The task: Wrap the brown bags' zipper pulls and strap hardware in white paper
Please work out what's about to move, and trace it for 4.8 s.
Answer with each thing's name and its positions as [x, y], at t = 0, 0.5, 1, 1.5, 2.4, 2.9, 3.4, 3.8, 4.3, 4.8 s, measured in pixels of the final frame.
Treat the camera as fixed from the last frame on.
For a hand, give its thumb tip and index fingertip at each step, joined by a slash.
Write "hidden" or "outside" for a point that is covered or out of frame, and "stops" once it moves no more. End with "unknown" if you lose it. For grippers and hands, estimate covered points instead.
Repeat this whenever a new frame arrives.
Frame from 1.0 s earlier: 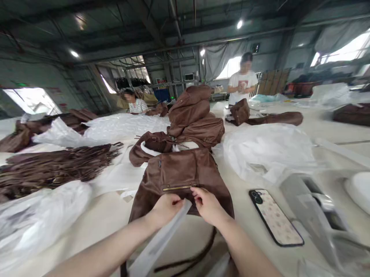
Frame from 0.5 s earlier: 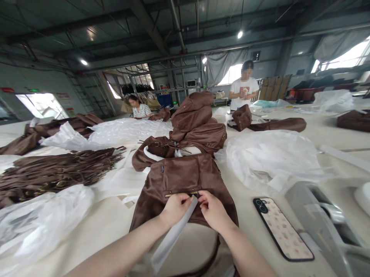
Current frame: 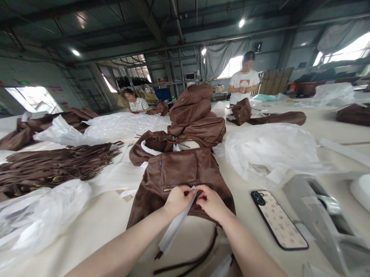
long white paper strip: [177, 221] [176, 221] [188, 194] [189, 196] [179, 207] [173, 214] [164, 221] [160, 231] [159, 233] [163, 235]
left hand: [195, 190]/[196, 196] [192, 187]/[193, 194] [186, 201]/[189, 199] [185, 196]/[189, 195] unknown
right hand: [200, 201]/[194, 190] [195, 189]/[194, 196] [188, 193]/[192, 199] [188, 191]/[192, 200] [346, 217]/[340, 218] outside outside [201, 193]/[201, 198] [185, 198]/[185, 205] [183, 202]/[184, 209]

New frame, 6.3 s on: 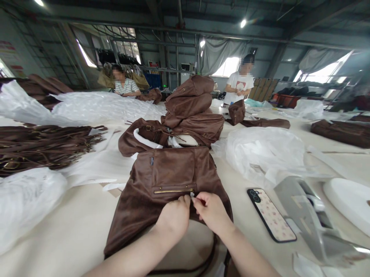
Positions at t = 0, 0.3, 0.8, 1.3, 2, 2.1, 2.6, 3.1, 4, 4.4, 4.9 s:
brown leather shoulder bag: [172, 183] [172, 183] [172, 183] [172, 183] [172, 183] [172, 183] [172, 183] [175, 183] [180, 171] stops
long white paper strip: [191, 197] [163, 244] [157, 240] [165, 231] [176, 217] [176, 217] hidden hidden [185, 188] stops
long white paper strip: hidden hidden hidden hidden hidden hidden [201, 238] [127, 268] [162, 215] [155, 222] [165, 246]
left hand: [181, 206]/[187, 204] [187, 196]/[189, 205] [186, 198]/[185, 204] [190, 197]/[185, 211] [188, 191]/[184, 187] [187, 188]/[184, 182] [195, 207]/[199, 192] [190, 212]/[185, 218] [202, 185]/[202, 189] [192, 174]/[200, 180] [199, 214]/[197, 226]
right hand: [192, 197]/[196, 208] [191, 198]/[193, 205] [189, 196]/[192, 207] [191, 207]/[191, 215] [275, 183]/[280, 172] [273, 180]/[273, 177] [210, 205]/[198, 209] [220, 252]/[210, 250] [221, 198]/[218, 204] [212, 194]/[203, 200] [208, 201]/[206, 210]

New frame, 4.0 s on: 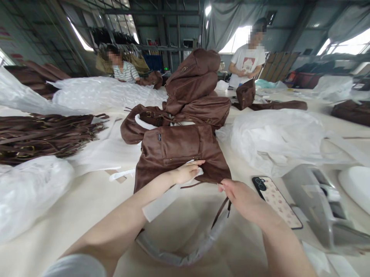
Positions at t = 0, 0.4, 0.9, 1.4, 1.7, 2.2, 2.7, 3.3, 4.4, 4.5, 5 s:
long white paper strip: [164, 200] [155, 209] [164, 232] [154, 231] [148, 233] [157, 236] [158, 236] [174, 248] [171, 227] [178, 224] [197, 212]
left hand: [204, 173]/[204, 176] [193, 162]/[202, 167] [199, 202]/[198, 213] [187, 206]/[186, 209] [187, 208]/[180, 212] [191, 213]/[172, 215] [193, 209]/[175, 213] [200, 218]/[179, 230] [194, 209]/[173, 213] [197, 209]/[176, 213] [209, 200]/[193, 206]
right hand: [224, 185]/[220, 191] [214, 183]/[204, 188] [210, 190]/[207, 197] [210, 183]/[209, 185] [223, 180]/[222, 183] [209, 189]/[206, 188] [199, 197]/[197, 201] [208, 200]/[213, 214] [207, 207]/[202, 211] [204, 209]/[200, 213] [237, 201]/[224, 194]

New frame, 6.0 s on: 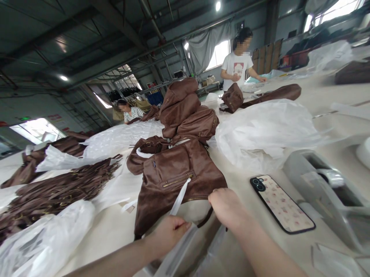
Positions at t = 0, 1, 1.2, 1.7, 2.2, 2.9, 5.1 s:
brown leather shoulder bag: [177, 175] [177, 176] [177, 176] [174, 179] [168, 181] [169, 181] [164, 183]
long white paper strip: [176, 252] [181, 237] [186, 235] [193, 233] [202, 202] [205, 202] [208, 209]
left hand: [193, 223]/[180, 238] [211, 200]/[203, 215] [211, 195]/[208, 210] [210, 199]/[212, 207] [205, 201]/[209, 204] [200, 203]/[206, 205] [208, 214]/[208, 220]
right hand: [216, 201]/[213, 204] [222, 204]/[213, 201] [232, 207]/[225, 205] [224, 207]/[227, 210] [211, 196]/[213, 200] [211, 202]/[209, 204] [223, 208]/[225, 213]

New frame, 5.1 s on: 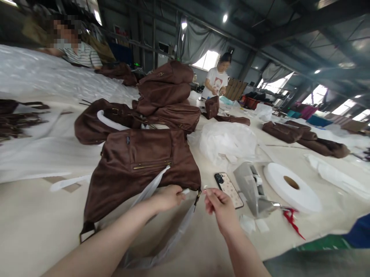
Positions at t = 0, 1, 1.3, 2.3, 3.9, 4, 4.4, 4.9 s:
brown leather shoulder bag: [146, 163] [146, 163] [146, 163] [146, 163] [152, 165] [151, 165] [156, 163] [144, 173]
long white paper strip: [185, 192] [185, 194] [155, 247] [162, 245] [170, 238] [170, 238] [170, 238] hidden
right hand: [210, 190]/[205, 195] [185, 197]/[182, 201] [188, 198]/[186, 203] [193, 184]/[195, 200] [186, 177]/[189, 172] [185, 177]/[188, 170] [194, 174]/[192, 170] [204, 168]/[197, 171]

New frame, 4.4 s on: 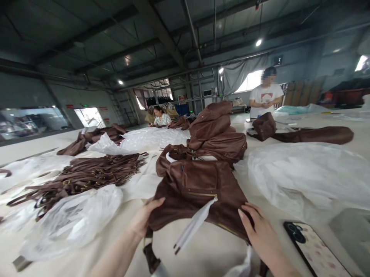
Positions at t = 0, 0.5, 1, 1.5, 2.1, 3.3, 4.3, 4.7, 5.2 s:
brown leather shoulder bag: [199, 194] [187, 202] [197, 220] [199, 211] [196, 211] stops
small white paper piece: hidden hidden hidden hidden hidden [211, 210] [212, 229] [211, 225] [210, 225]
left hand: [164, 198]/[170, 198] [230, 215]/[226, 205] [174, 186]/[166, 178] [187, 176]/[179, 169] [220, 215]/[216, 193] [211, 207]/[210, 213] [208, 223]/[212, 228] [209, 224]/[213, 229] [211, 223]/[212, 229]
right hand: [241, 212]/[241, 206] [255, 207]/[248, 209] [248, 216]/[248, 210] [243, 224]/[246, 224] [325, 243]/[316, 241] [226, 216]/[228, 220] [216, 231]/[214, 235] [216, 233]/[212, 235] [213, 228]/[210, 237]

